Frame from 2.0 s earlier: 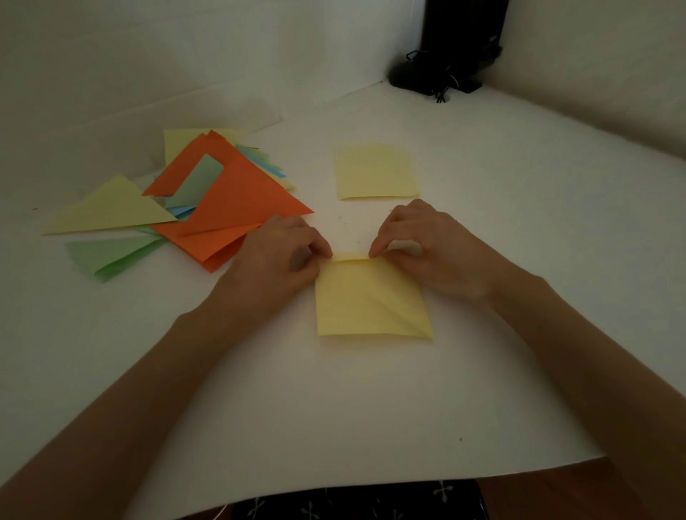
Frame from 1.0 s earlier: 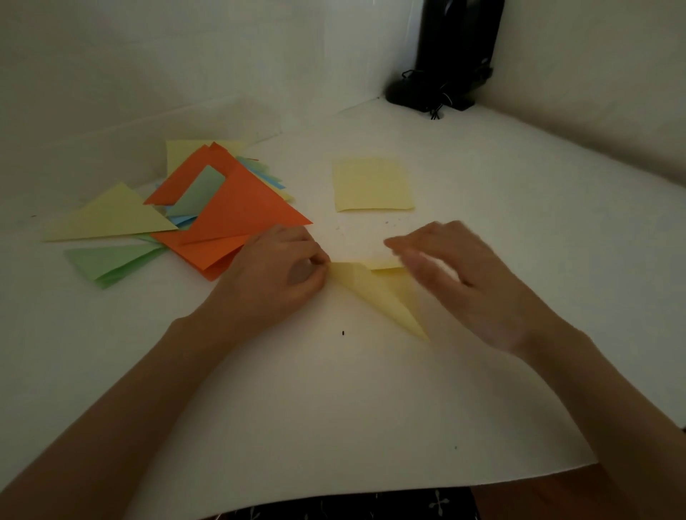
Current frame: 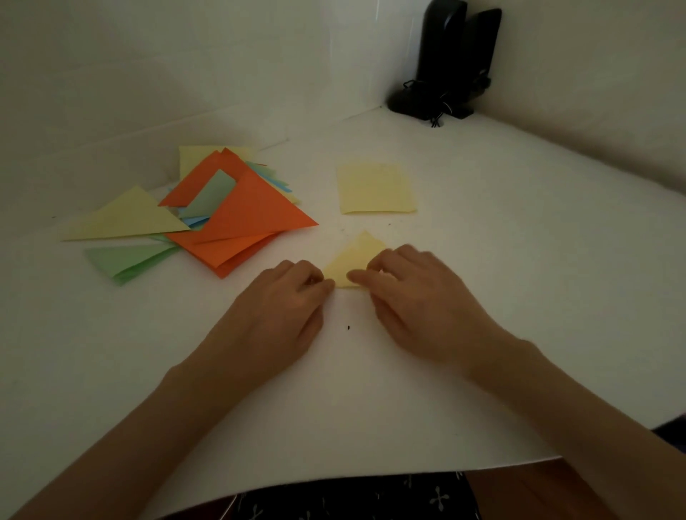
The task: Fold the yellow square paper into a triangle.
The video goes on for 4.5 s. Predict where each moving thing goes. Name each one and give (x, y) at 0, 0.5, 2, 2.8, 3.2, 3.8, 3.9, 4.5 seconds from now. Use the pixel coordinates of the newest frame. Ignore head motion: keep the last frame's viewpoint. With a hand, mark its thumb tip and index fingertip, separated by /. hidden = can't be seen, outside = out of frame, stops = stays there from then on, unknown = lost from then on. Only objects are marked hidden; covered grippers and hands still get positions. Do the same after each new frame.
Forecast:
yellow square paper: (357, 259) (365, 270) (355, 264) (241, 213) (232, 198) (223, 202) stops
yellow square paper: (375, 189) (375, 189) (375, 189) (375, 189) (375, 189) (367, 213) (354, 227) (340, 230)
left hand: (321, 301)/(324, 289) (320, 309)/(325, 297) (317, 281)/(313, 273) (205, 231)/(217, 213) (241, 227)/(239, 210) (330, 222)/(333, 240) (334, 208)/(348, 232) (322, 228)/(321, 213)
right hand: (378, 289)/(359, 273) (414, 296)/(411, 291) (358, 282)/(370, 232) (262, 203)/(266, 202) (321, 208)/(336, 181) (390, 228)/(376, 220) (385, 242)/(367, 228) (373, 262)/(360, 257)

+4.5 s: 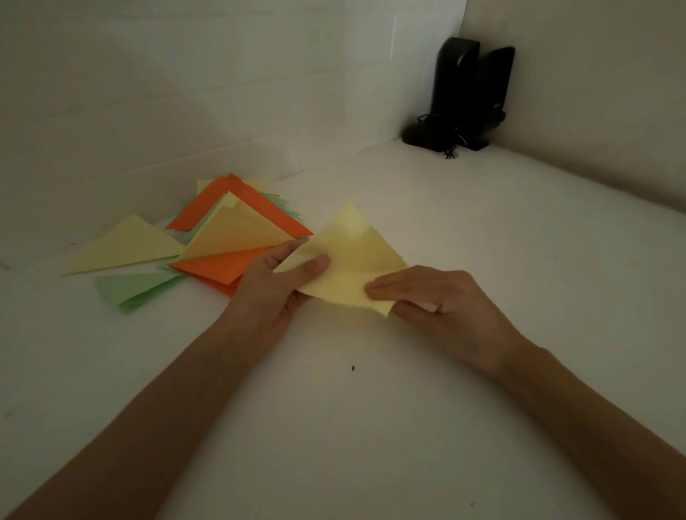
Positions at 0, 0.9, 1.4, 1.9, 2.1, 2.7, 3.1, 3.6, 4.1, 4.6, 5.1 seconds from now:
yellow square paper: (346, 263) (358, 306) (354, 303) (355, 292) (355, 293) (356, 290) (353, 290) (348, 290) (346, 283) (348, 286) (398, 303)
left hand: (329, 260)/(328, 244) (366, 282)/(372, 255) (359, 271)/(362, 263) (344, 262)/(350, 251) (349, 265)/(347, 238) (338, 261)/(346, 251) (335, 262)/(344, 252) (333, 264)/(340, 252) (330, 259)/(334, 236) (332, 260)/(340, 246) (391, 305)/(389, 297)
right hand: (380, 298)/(367, 291) (378, 295)/(393, 304) (377, 285)/(392, 276) (393, 275)/(394, 271) (393, 274)/(395, 271) (403, 260)/(404, 265) (406, 255)/(427, 270) (399, 268)/(415, 277) (412, 264)/(418, 259) (415, 256)/(413, 267) (402, 292)/(411, 300)

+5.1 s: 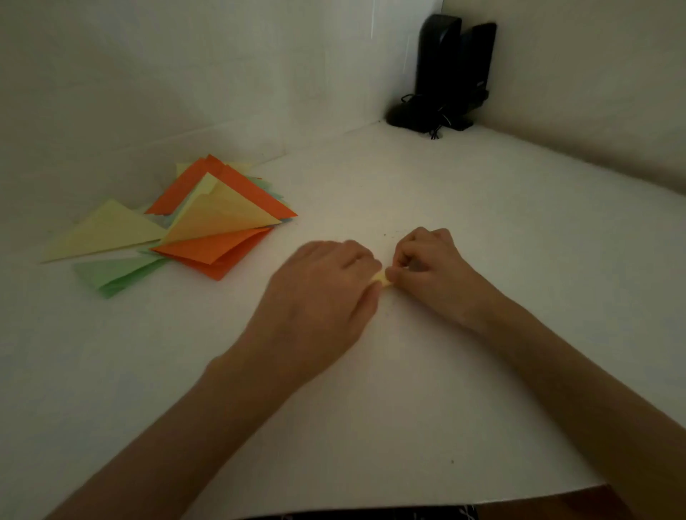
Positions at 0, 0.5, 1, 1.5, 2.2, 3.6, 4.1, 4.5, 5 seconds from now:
yellow square paper: (381, 278) (324, 261) (292, 222) (380, 205) (391, 202) (356, 230) (321, 253) (321, 248) (323, 248)
left hand: (372, 278)/(372, 271) (383, 291)/(380, 266) (343, 235)/(349, 231) (362, 247)/(365, 242) (371, 258)/(383, 261) (338, 228)/(349, 241) (267, 204)/(279, 220) (264, 204)/(285, 225) (269, 204)/(290, 241)
right hand: (386, 269)/(394, 276) (384, 252)/(391, 260) (365, 249)/(359, 257) (385, 229)/(380, 229) (396, 215)/(399, 229) (381, 231)/(383, 255) (347, 267)/(353, 286) (348, 258)/(357, 286) (352, 256)/(358, 286)

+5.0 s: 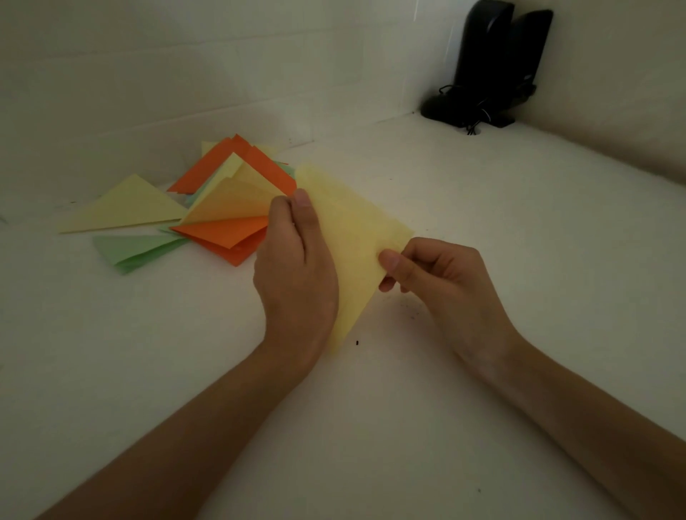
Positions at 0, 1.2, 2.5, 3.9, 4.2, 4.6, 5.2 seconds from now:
yellow square paper: (350, 240) (387, 226) (410, 258) (365, 281) (364, 279) (347, 264) (345, 261)
left hand: (297, 189)/(316, 230) (360, 209)/(358, 246) (382, 337)/(408, 285) (373, 305)/(354, 294) (366, 296)/(352, 297) (370, 327)/(390, 308) (369, 336)/(401, 310)
right hand: (381, 251)/(385, 285) (412, 237)/(411, 271) (458, 208)/(396, 204) (407, 320)/(386, 297) (410, 319)/(403, 313) (402, 314)/(408, 310) (399, 308)/(406, 309)

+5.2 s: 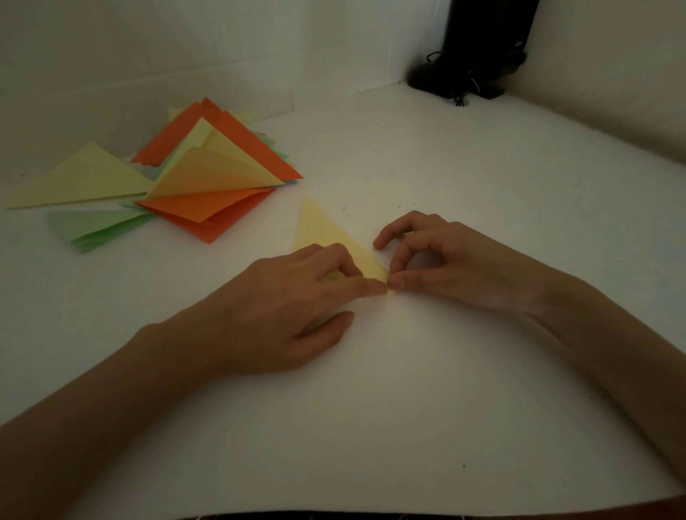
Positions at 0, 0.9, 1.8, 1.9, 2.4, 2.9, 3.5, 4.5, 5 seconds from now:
yellow square paper: (326, 236) (330, 235) (331, 236) (331, 236) (338, 239) (350, 267) (348, 255) (337, 253) (351, 246)
left hand: (352, 314)/(386, 287) (362, 320)/(389, 295) (367, 325)/(390, 292) (367, 326)/(390, 291) (363, 314)/(378, 273) (358, 300)/(352, 269) (347, 269)/(325, 278) (316, 258)/(309, 260) (353, 288)/(376, 268)
right hand: (384, 285)/(390, 286) (389, 284)/(375, 262) (393, 276)/(362, 272) (381, 274)/(362, 269) (392, 290)/(367, 262) (393, 279)/(395, 262) (391, 267)/(394, 273) (387, 255)/(402, 255) (381, 252)/(391, 247)

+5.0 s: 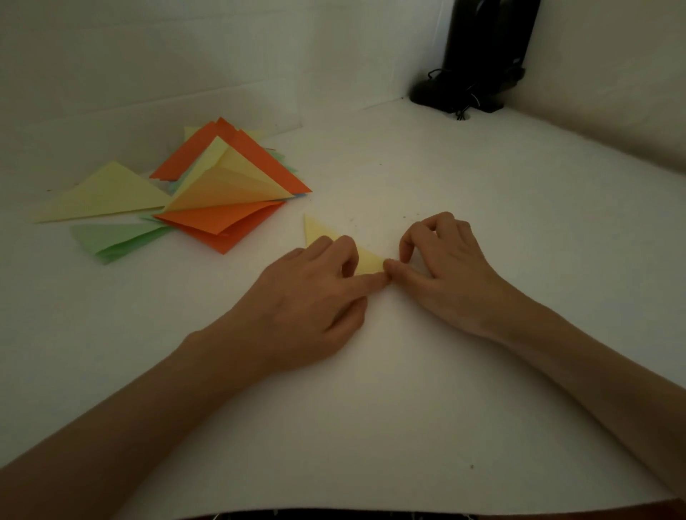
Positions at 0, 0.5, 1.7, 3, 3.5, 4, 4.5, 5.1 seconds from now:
yellow square paper: (359, 255) (348, 260) (341, 267) (355, 250) (348, 248) (350, 250) (352, 244) (349, 239)
left hand: (362, 295)/(383, 276) (340, 291)/(341, 300) (308, 263)/(335, 236) (332, 288)/(355, 259) (337, 297)/(322, 283) (325, 271)/(299, 283) (282, 269)/(329, 266) (322, 283)/(311, 297)
right hand: (388, 260)/(397, 256) (403, 263)/(395, 264) (383, 282)/(383, 270) (408, 251)/(391, 254) (392, 280)/(397, 285) (382, 273)/(396, 284) (394, 272)/(400, 258) (393, 271)/(387, 248)

